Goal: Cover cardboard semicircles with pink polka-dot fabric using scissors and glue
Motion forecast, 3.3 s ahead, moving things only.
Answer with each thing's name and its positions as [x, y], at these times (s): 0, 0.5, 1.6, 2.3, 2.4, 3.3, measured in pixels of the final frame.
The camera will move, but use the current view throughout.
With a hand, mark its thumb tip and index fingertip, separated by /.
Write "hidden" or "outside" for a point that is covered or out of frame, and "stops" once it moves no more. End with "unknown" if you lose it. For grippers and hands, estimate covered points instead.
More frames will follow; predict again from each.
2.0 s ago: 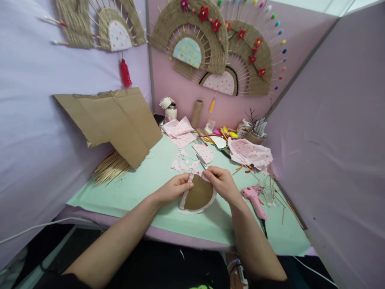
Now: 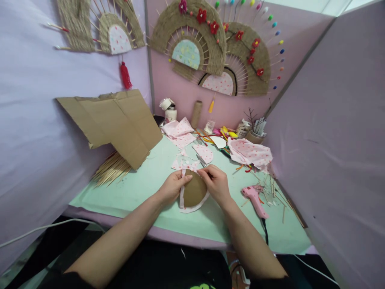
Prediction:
fabric-edged cardboard semicircle: [194, 191] [195, 192] [193, 187] [190, 184] [189, 182] [195, 189]
left hand: [194, 176]/[195, 176] [194, 178]/[196, 178] [189, 170]/[193, 170] [186, 167]/[189, 168] [183, 166]/[187, 166] [195, 184]/[199, 176]
right hand: [201, 170]/[200, 176] [200, 169]/[200, 177] [203, 166]/[201, 175] [205, 163]/[199, 174] [199, 169]/[196, 174] [201, 170]/[200, 167]

